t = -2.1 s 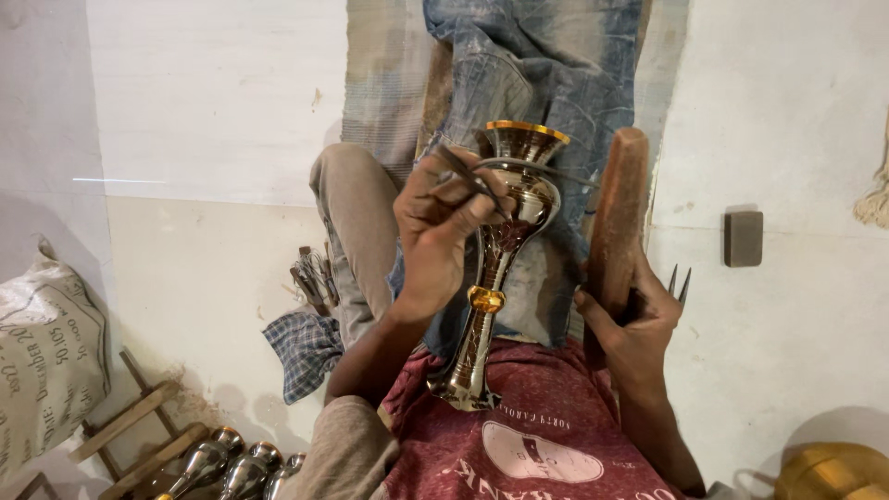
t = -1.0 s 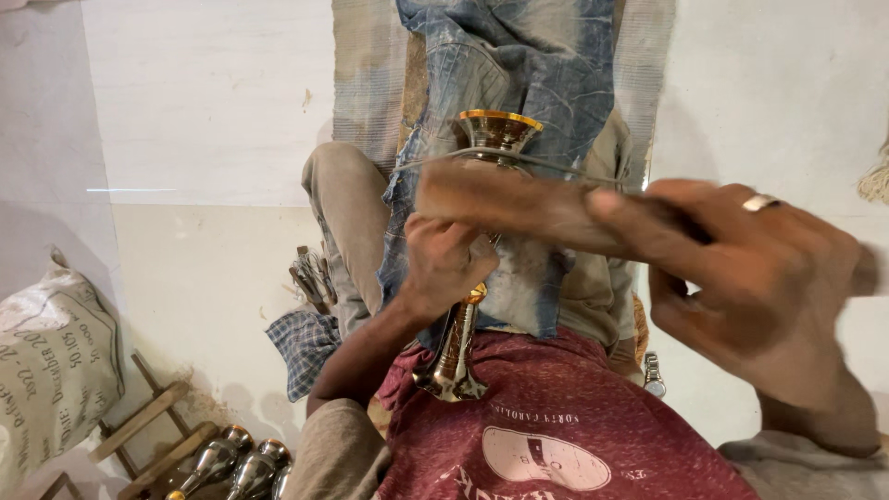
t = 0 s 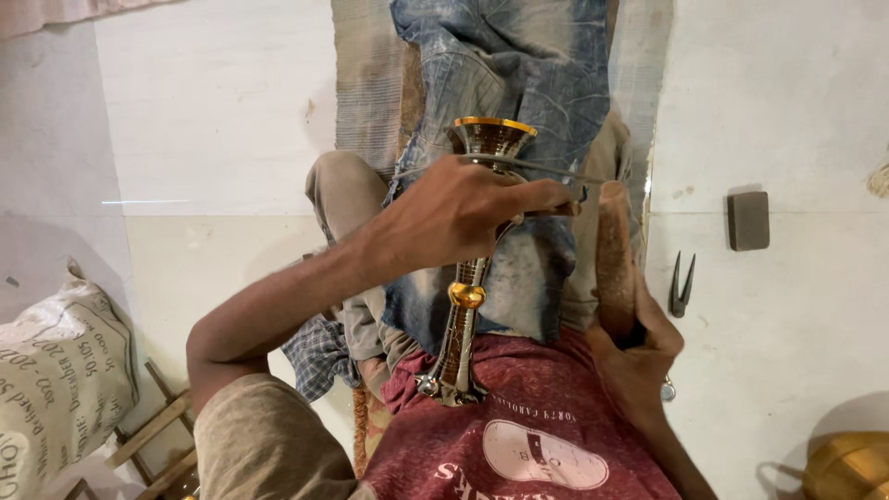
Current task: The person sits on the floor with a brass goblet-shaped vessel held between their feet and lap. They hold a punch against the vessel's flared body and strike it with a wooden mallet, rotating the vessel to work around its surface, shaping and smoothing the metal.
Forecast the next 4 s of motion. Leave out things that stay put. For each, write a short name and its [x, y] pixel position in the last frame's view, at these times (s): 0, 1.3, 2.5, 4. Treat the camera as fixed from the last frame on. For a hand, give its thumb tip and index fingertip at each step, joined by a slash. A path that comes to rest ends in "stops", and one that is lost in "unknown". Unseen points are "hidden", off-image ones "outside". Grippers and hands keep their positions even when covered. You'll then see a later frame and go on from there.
wooden mallet stick: [615, 267] [642, 249] [567, 176] [623, 252]
small metal punch: [556, 210] [519, 215] hidden [546, 202]
left hand: [511, 205]/[562, 192] [470, 231]/[514, 199] [464, 210]/[464, 178] [494, 185]/[568, 184]
right hand: [595, 319]/[630, 264] [664, 294]/[664, 242] [653, 209]/[576, 150] [603, 303]/[635, 255]

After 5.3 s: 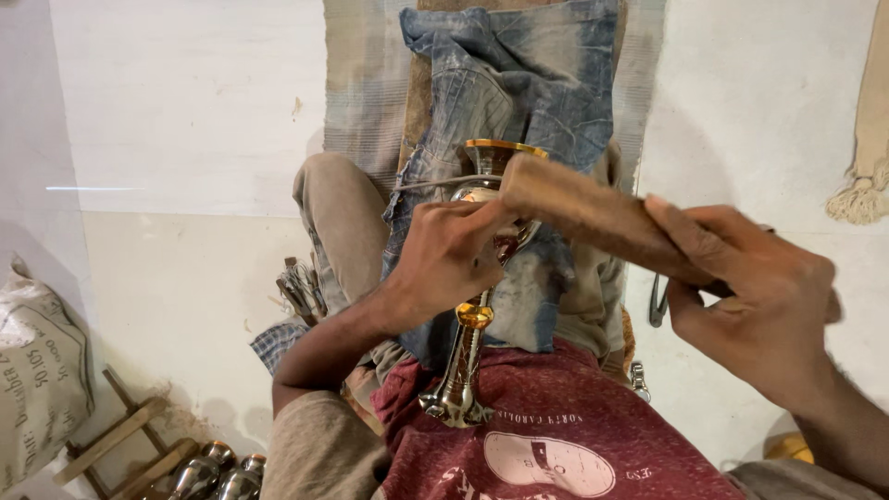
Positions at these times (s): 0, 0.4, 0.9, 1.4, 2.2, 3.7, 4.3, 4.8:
wooden mallet stick: [639, 229] [640, 230] [634, 194] [645, 173] [680, 272] [643, 198] [643, 136] [653, 237]
small metal punch: hidden hidden [504, 188] [528, 192] [566, 197] [507, 199] [503, 191] [517, 209]
left hand: [489, 251]/[527, 197] [482, 256]/[507, 222] [493, 210]/[502, 176] [507, 243]/[524, 185] [519, 207]/[589, 179] [482, 210]/[496, 176] [479, 212]/[498, 168] [486, 188]/[544, 191]
right hand: [684, 278]/[668, 207] [704, 280]/[674, 213] [659, 257]/[659, 173] [712, 230]/[688, 145] [651, 321]/[685, 263] [717, 253]/[669, 168] [727, 220]/[654, 130] [687, 265]/[696, 209]

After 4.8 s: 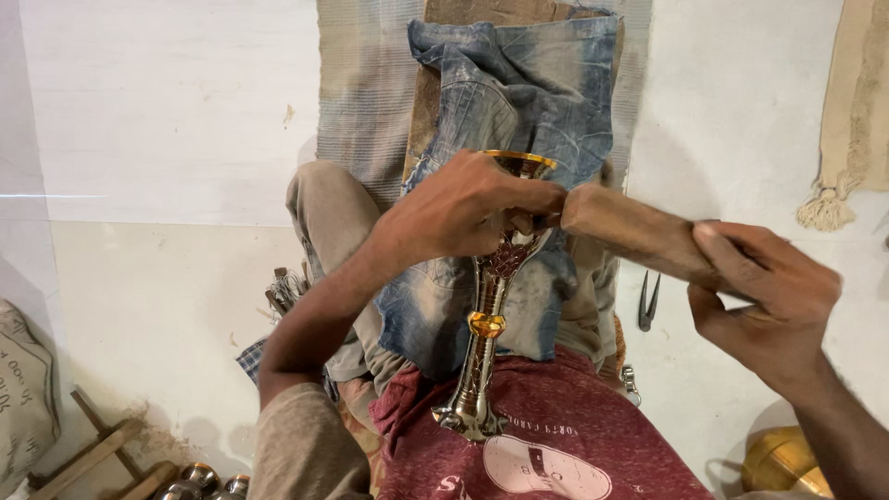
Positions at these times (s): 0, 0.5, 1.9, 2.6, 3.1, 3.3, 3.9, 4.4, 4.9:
wooden mallet stick: [670, 246] [655, 170] [680, 192] [566, 162] [593, 157] [582, 188] [433, 463] [497, 397] [453, 450]
small metal punch: [539, 219] [515, 201] [528, 205] [473, 226] [481, 216] [437, 189] [415, 234] [401, 261] [427, 310]
left hand: [507, 198]/[568, 202] [491, 226]/[507, 187] [496, 208]/[534, 180] [458, 224]/[459, 197] [463, 227]/[464, 194] [448, 210]/[432, 178] [428, 250]/[413, 220] [416, 277]/[404, 247] [435, 323]/[425, 291]
right hand: [701, 272]/[715, 219] [740, 234]/[666, 157] [700, 259]/[691, 175] [690, 182]/[553, 128] [746, 205]/[613, 148] [634, 272]/[578, 210] [470, 474]/[463, 422] [505, 449]/[485, 417] [483, 473]/[478, 433]

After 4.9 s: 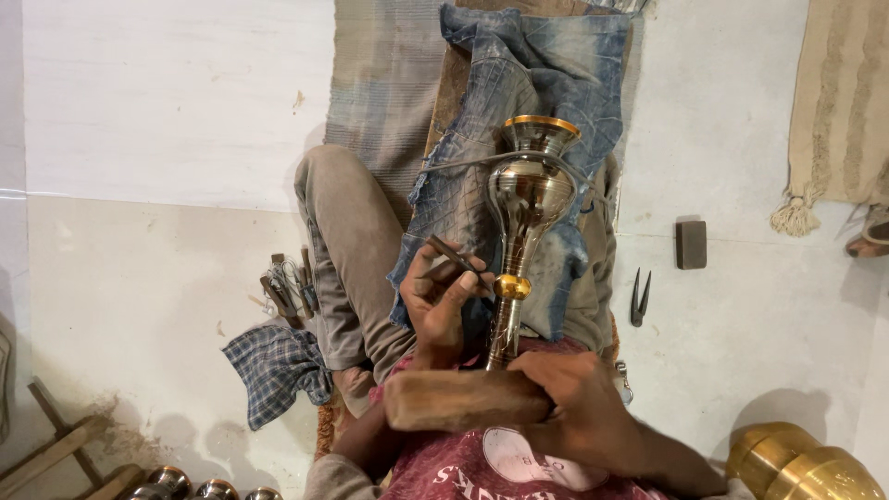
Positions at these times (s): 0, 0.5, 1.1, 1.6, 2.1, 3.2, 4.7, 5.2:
wooden mallet stick: [486, 399] [650, 284] [569, 179] [554, 169] [577, 161] [668, 204] [631, 296] [621, 262]
small metal punch: [460, 262] [482, 198] [494, 212] [500, 226] [512, 216] hidden [573, 240] [521, 185]
left hand: [469, 274]/[457, 245] [493, 214]/[484, 184] [496, 217]/[486, 197] [490, 222]/[497, 205] [499, 215]/[514, 208] [531, 249]/[556, 204] [558, 226]/[588, 236] [534, 203]/[534, 172]
right hand: [517, 421]/[512, 381] [580, 321]/[586, 310] [602, 227]/[606, 155] [639, 195]/[535, 145] [665, 200]/[576, 136] [717, 235]/[709, 169] [631, 318]/[654, 297] [576, 282]/[598, 261]

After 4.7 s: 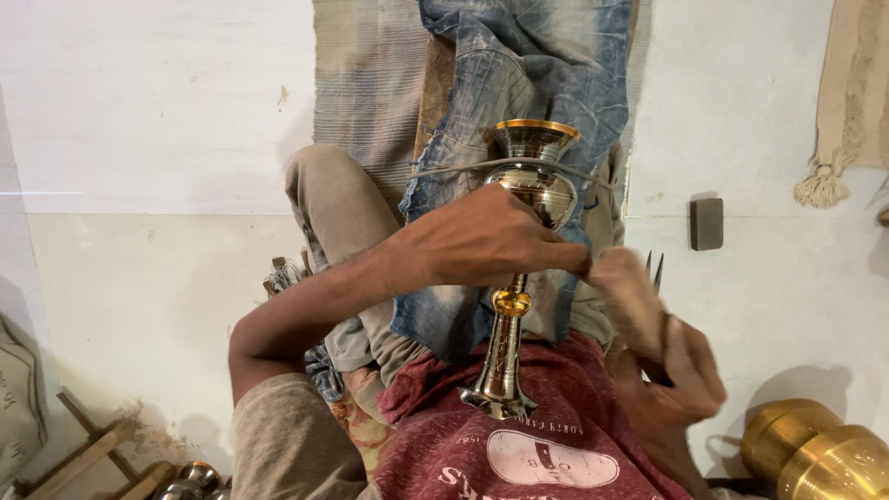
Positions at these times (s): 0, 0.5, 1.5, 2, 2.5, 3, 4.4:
wooden mallet stick: [636, 312] [625, 274] [748, 249] [667, 286] [646, 286] [668, 315] [648, 243]
small metal punch: [569, 265] [509, 213] [573, 241] [603, 244] [611, 242] [614, 268] [556, 231]
left hand: [553, 250]/[586, 261] [525, 230]/[523, 199] [537, 267]/[563, 233] [565, 243]/[614, 237] [579, 234]/[611, 233] [598, 243]/[631, 245] [518, 260]/[564, 207]
right hand: [636, 334]/[661, 316] [578, 295]/[601, 274] [765, 307]/[823, 239] [668, 332]/[700, 286] [629, 336]/[663, 284] [630, 326]/[656, 311] [648, 292]/[678, 238]

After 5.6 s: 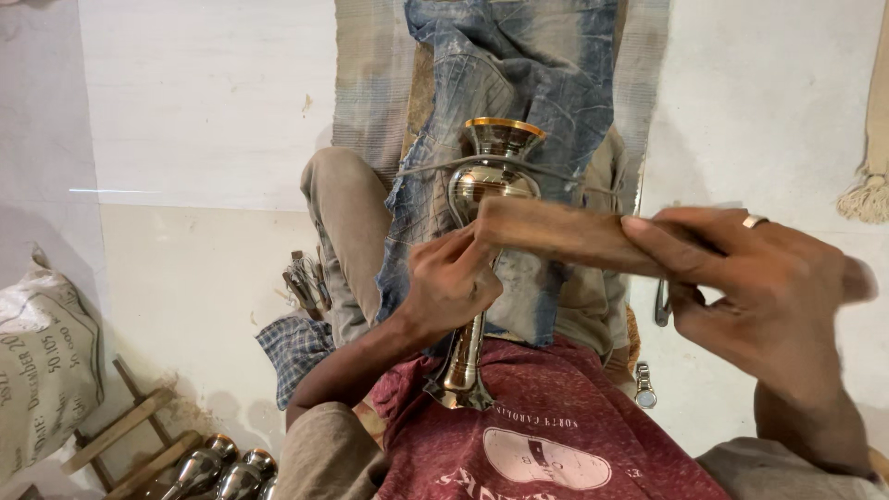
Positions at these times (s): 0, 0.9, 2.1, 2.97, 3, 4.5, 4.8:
wooden mallet stick: [625, 243] [638, 300] [600, 246] [648, 270] [678, 272] [635, 285] [632, 253]
small metal punch: hidden [533, 217] hidden [544, 229] [546, 230] [542, 231] [513, 223]
left hand: [486, 255]/[504, 216] [504, 217]/[552, 203] [475, 233]/[486, 218] [494, 229]/[536, 216] [495, 227]/[537, 219] [497, 213]/[549, 214] [485, 233]/[513, 202]
right hand: [678, 281]/[643, 233] [609, 342]/[634, 309] [642, 287]/[572, 232] [644, 307]/[653, 274] [640, 309]/[651, 286] [621, 314]/[621, 327] [645, 290]/[650, 250]

